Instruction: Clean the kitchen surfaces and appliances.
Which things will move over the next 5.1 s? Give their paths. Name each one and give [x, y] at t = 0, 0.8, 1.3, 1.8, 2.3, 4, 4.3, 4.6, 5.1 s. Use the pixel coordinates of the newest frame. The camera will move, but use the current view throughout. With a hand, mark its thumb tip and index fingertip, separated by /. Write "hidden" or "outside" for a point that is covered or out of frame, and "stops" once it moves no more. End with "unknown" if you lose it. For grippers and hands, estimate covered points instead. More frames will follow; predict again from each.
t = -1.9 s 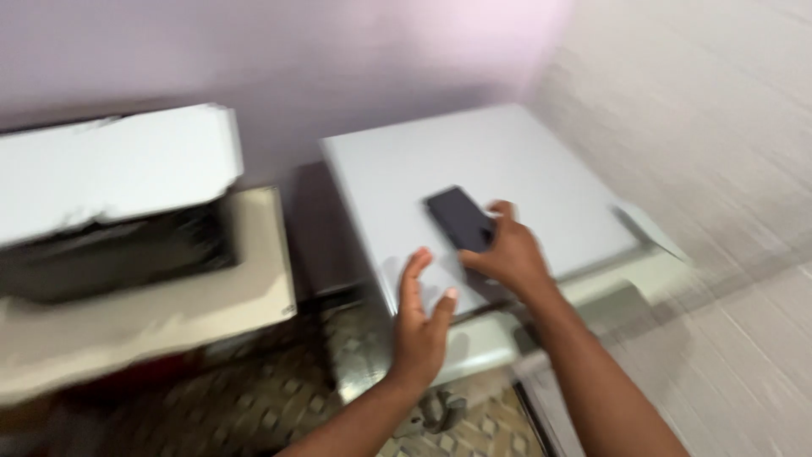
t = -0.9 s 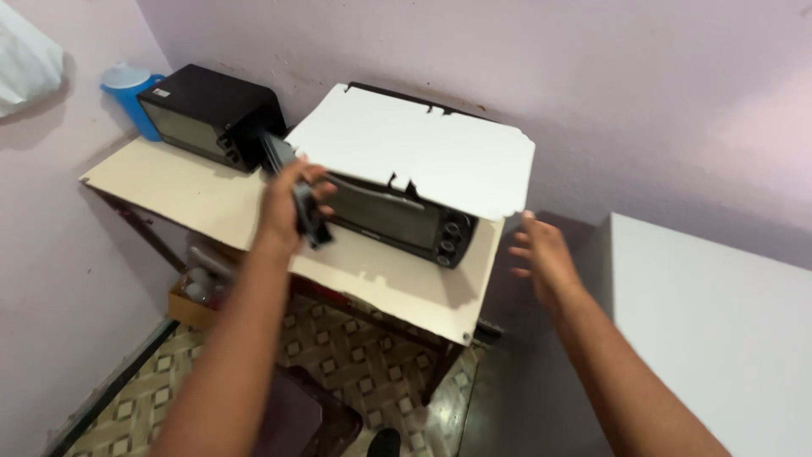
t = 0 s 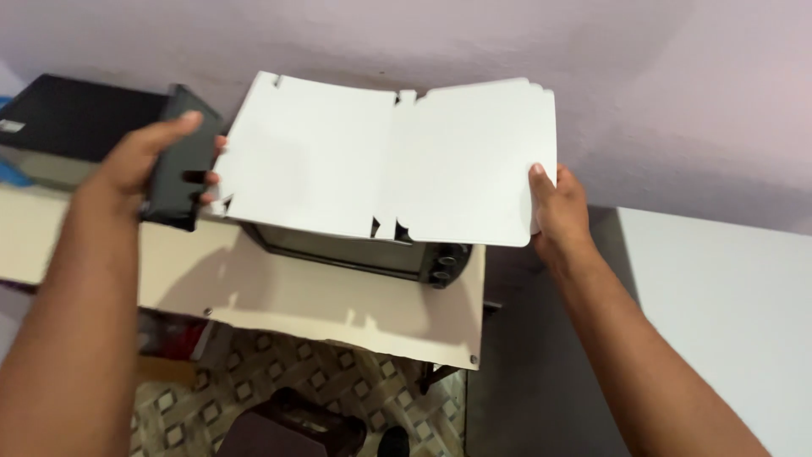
black smartphone: [185, 159] [535, 433] [524, 447] outside [693, 386] hidden hidden hidden hidden
stack of flat white cardboard box blanks: [391, 161] [766, 360] [767, 408] outside outside hidden hidden hidden hidden
left hand: [193, 121]/[214, 143] [552, 380]/[548, 353] [554, 399]/[531, 381] [496, 423]/[514, 400] [647, 338]/[716, 331] unknown
right hand: [538, 167]/[529, 167] outside outside outside outside/[792, 408] outside unknown

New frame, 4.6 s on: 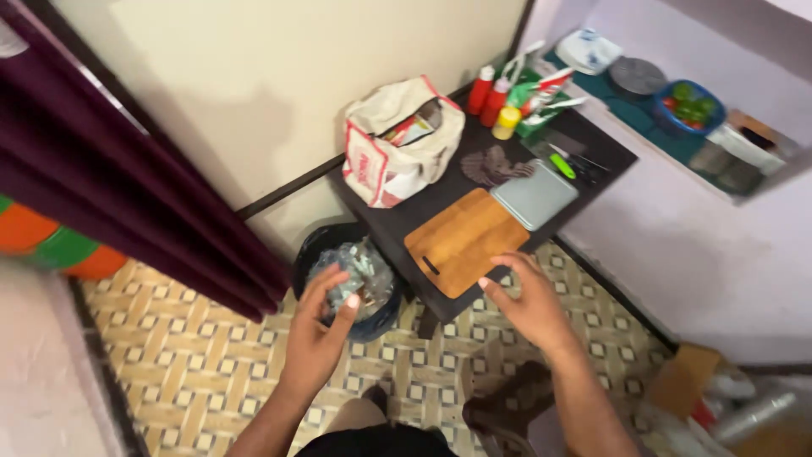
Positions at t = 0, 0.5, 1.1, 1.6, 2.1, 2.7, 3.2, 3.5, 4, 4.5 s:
cream canvas bag with red trim: [402, 140] [402, 140] [389, 122] [387, 142] [391, 149] [391, 119] [399, 104] [400, 104] [403, 145] [403, 145]
white charger with cable: hidden hidden hidden hidden hidden hidden outside outside [294, 195] outside
left hand: [352, 299]/[349, 276] [368, 202]/[364, 196] [394, 105]/[395, 97] [373, 106]/[365, 97] [399, 116]/[395, 120] [406, 125]/[404, 127] [409, 104]/[397, 100] [420, 101]/[386, 80] [269, 289]/[270, 290] outside
right hand: [484, 283]/[496, 260] [438, 197]/[446, 180] [412, 109]/[404, 107] [413, 115]/[406, 103] [417, 127]/[413, 125] [409, 87]/[406, 84] outside outside outside [331, 382]/[290, 409]

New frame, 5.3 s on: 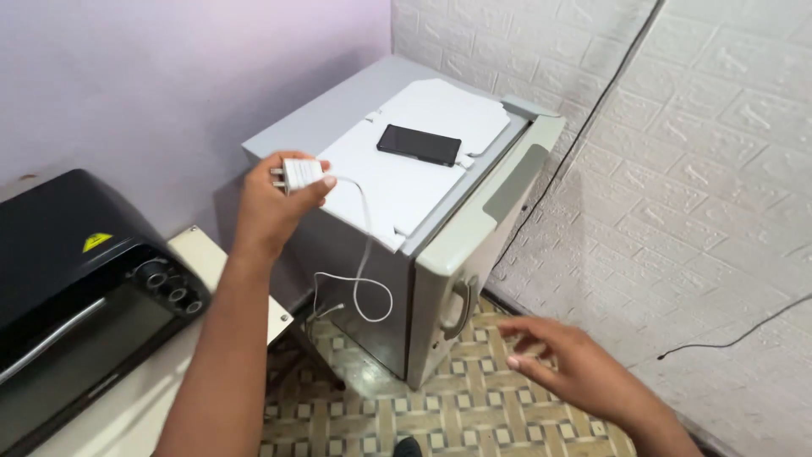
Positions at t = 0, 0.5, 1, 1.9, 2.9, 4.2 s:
black smartphone: [419, 145] [446, 76] [419, 33] [480, 94] hidden hidden
white charger with cable: [304, 176] [359, 222] [336, 131] [336, 131] hidden hidden
left hand: [331, 176]/[317, 161] [420, 111]/[381, 103] [327, 121]/[263, 122] [304, 261]/[265, 262] outside unknown
right hand: [510, 359]/[496, 326] [459, 109]/[466, 71] [424, 69]/[430, 35] [339, 267]/[317, 239] outside outside

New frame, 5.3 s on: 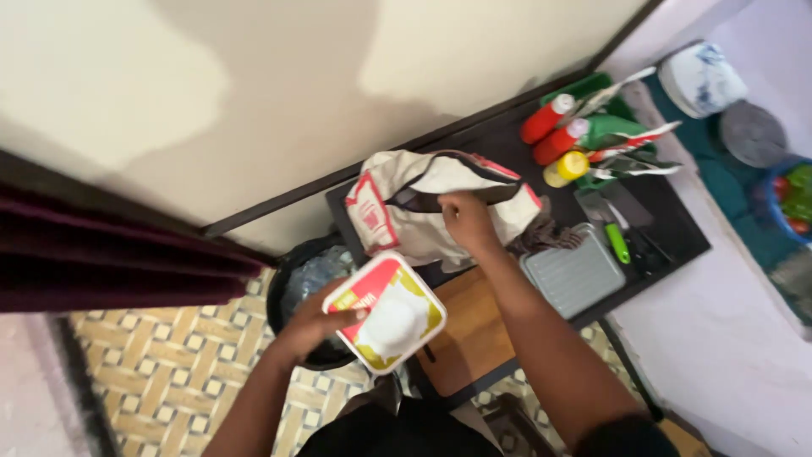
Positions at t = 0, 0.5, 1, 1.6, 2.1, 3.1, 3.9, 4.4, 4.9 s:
cream canvas bag with red trim: [438, 206] [424, 203] [431, 234] [431, 234] [431, 234] [431, 234] [431, 234] [439, 199] [460, 182]
square vanilla ice cream tub: [384, 312] [373, 354] [421, 343] [448, 347] [442, 347] [429, 343] [469, 328] stops
round blue and white curd tub: hidden [421, 184] [553, 245] [646, 380] [616, 348] [532, 327] [548, 322] stops
small steel bowl: hidden hidden hidden hidden hidden hidden hidden [413, 188] [455, 218]
left hand: [364, 316]/[364, 286] [361, 365]/[346, 313] [413, 348]/[408, 308] [449, 346]/[448, 334] [442, 355]/[436, 324] [426, 332]/[424, 304] [472, 261]/[474, 248] [399, 222]/[389, 196] [431, 224]/[422, 186]
right hand: [445, 207]/[441, 203] [423, 193]/[433, 180] [607, 274]/[592, 241] [712, 404]/[692, 372] [700, 352]/[664, 337] [563, 332]/[552, 331] [552, 270]/[552, 256] [443, 219]/[431, 194] [385, 189]/[386, 177]

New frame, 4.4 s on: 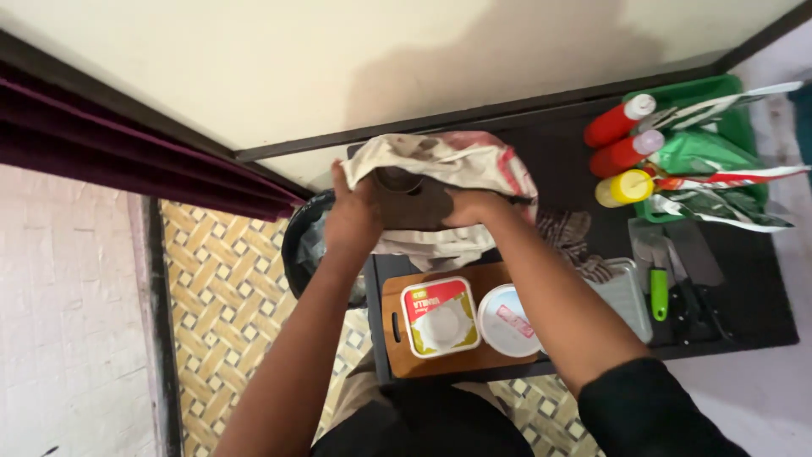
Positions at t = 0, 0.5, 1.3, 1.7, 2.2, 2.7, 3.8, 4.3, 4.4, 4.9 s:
cream canvas bag with red trim: [438, 197] [468, 184] [430, 230] stops
small steel bowl: [398, 178] [416, 221] [471, 362] [446, 363] [296, 310] [216, 355] [247, 418] [241, 395] [239, 390] [232, 363]
left hand: [373, 209]/[371, 179] [401, 220]/[403, 177] [459, 355]/[475, 293] [432, 341]/[449, 331] [294, 312]/[296, 298] [208, 349]/[208, 338] [238, 415]/[246, 406] unknown
right hand: [443, 219]/[441, 189] [394, 172]/[401, 160] [516, 333]/[528, 324] [578, 398]/[564, 388] [442, 407]/[443, 414] [288, 348]/[280, 332] [340, 267]/[341, 273] [341, 256]/[346, 258] [340, 253]/[346, 259] [317, 325]/[314, 328]

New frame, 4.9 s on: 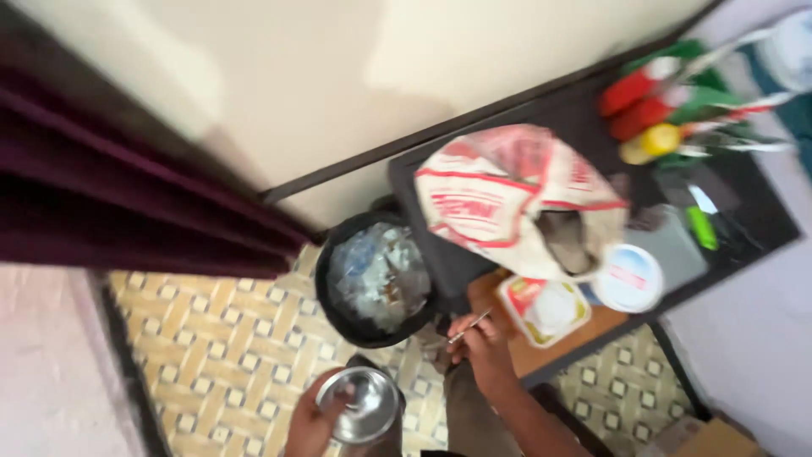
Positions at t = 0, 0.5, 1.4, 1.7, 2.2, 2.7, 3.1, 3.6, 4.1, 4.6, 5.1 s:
small steel bowl: [357, 404] [556, 408] [692, 308] [689, 280] [758, 277] stops
steel spoon: [469, 326] outside outside outside outside outside outside outside outside outside outside
dark checkered cloth: [647, 218] [647, 218] [647, 218] [647, 218] [676, 210] [745, 177] outside outside outside outside outside
left hand: [342, 399]/[340, 379] [524, 371]/[518, 360] [667, 307]/[656, 301] [665, 283]/[639, 276] [663, 228]/[631, 208] [710, 190]/[692, 187] outside outside outside outside outside
right hand: [464, 328]/[461, 332] outside outside outside outside outside outside outside outside outside outside

